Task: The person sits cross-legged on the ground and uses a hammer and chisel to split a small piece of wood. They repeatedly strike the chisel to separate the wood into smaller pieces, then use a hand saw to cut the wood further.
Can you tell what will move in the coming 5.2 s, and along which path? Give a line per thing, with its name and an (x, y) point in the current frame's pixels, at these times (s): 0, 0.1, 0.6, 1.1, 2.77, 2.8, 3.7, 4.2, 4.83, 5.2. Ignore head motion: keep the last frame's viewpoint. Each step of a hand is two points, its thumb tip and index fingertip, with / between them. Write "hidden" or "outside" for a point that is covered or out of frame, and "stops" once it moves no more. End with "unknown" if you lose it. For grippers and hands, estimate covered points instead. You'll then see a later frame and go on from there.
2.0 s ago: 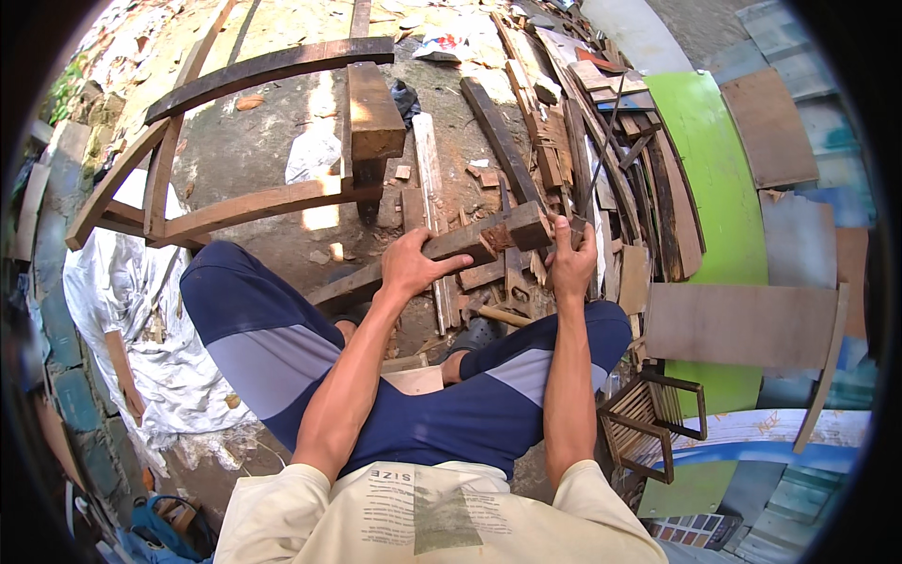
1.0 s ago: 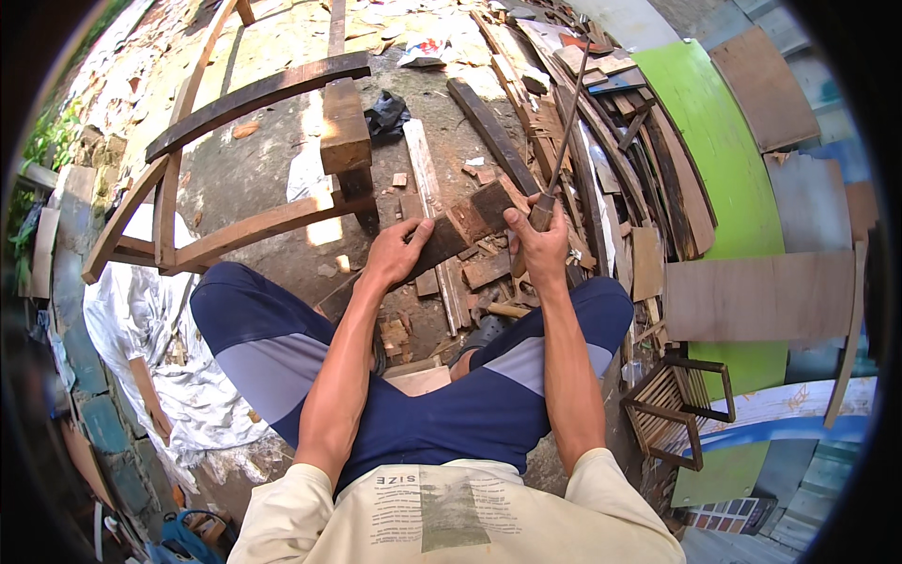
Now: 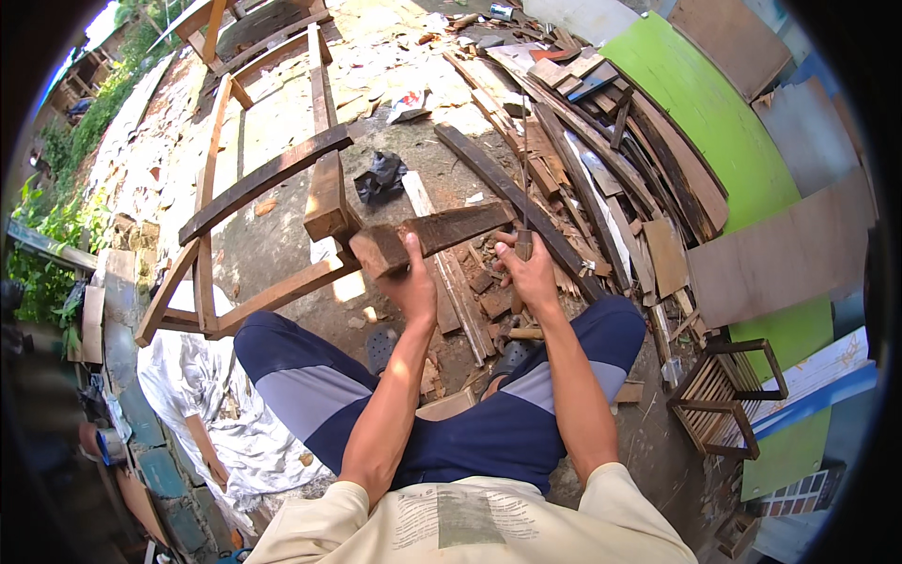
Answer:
dark notched wooden beam: (437, 231) (439, 243) (438, 257) (438, 262) (451, 267) (454, 267) (465, 258) (463, 266) stops
machete with wooden handle: (526, 209) (510, 218) (424, 274) (434, 268) (408, 309) (408, 314) (456, 275) (413, 298) stops
left hand: (406, 233)/(376, 233) (406, 259)/(377, 258) (353, 285)/(370, 290) (348, 304)/(363, 304) (372, 307)/(382, 314) (372, 307)/(382, 313) (367, 301)/(386, 311) (368, 302)/(384, 307) (371, 298)/(390, 307) (375, 297)/(394, 306)
right hand: (499, 245)/(506, 240) (487, 256)/(497, 249) (425, 324)/(441, 317) (435, 318)/(436, 321) (426, 340)/(432, 349) (424, 342)/(430, 353) (443, 317)/(439, 327) (428, 328)/(429, 344) (426, 329)/(429, 349) (434, 324)/(434, 342)

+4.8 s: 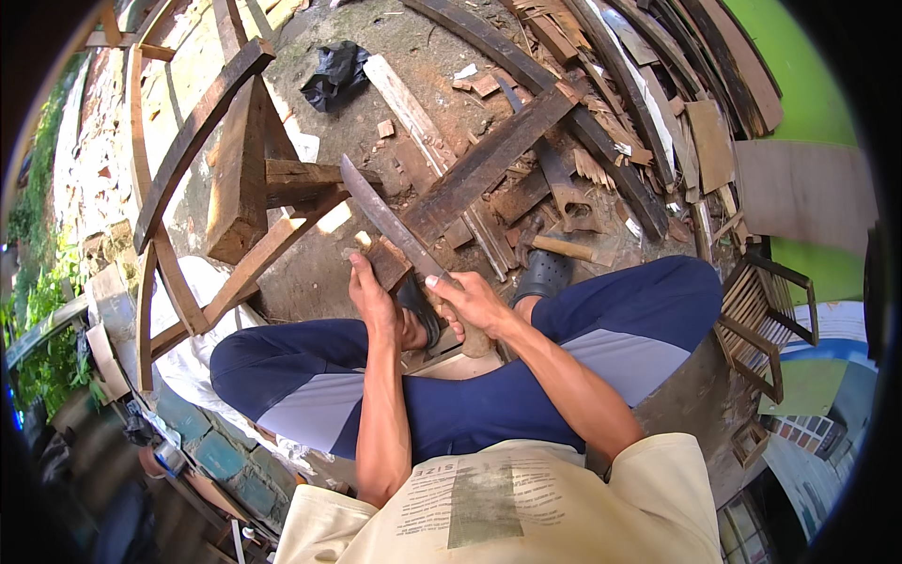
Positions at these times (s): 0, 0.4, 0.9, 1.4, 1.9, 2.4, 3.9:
machete with wooden handle: (407, 244) (411, 239) (481, 178) (450, 199) (404, 247) stops
right hand: (429, 279)/(437, 298) (437, 271)/(442, 287) (482, 231)/(468, 258) (438, 263)/(442, 287) (425, 271)/(432, 296) (426, 269)/(430, 300) (422, 291)/(441, 282)

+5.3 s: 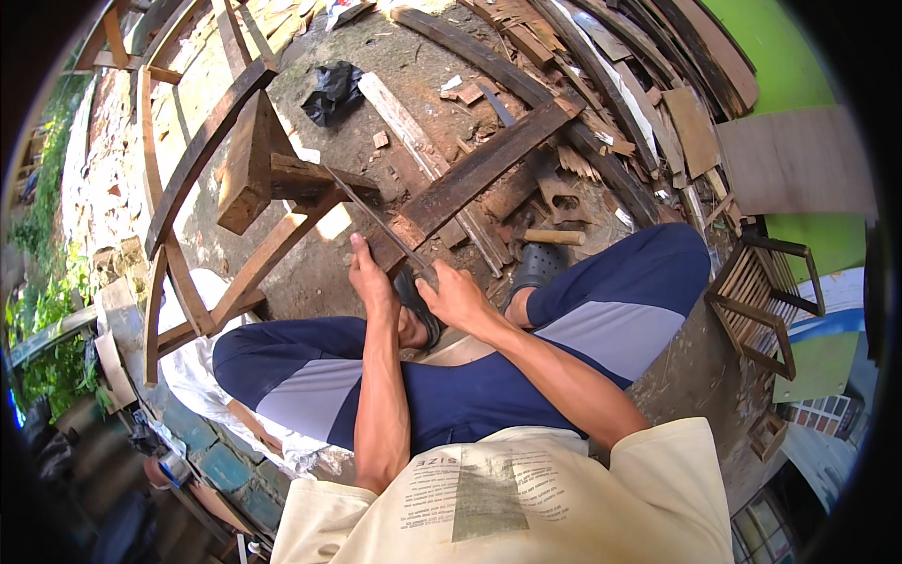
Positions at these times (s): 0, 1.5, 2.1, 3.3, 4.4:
machete with wooden handle: (397, 241) (442, 207) (410, 241) (439, 207) (412, 253)
right hand: (418, 275)/(436, 272) (429, 263)/(436, 266) (416, 283)/(426, 287) (430, 250)/(433, 254) (414, 286)/(423, 288)

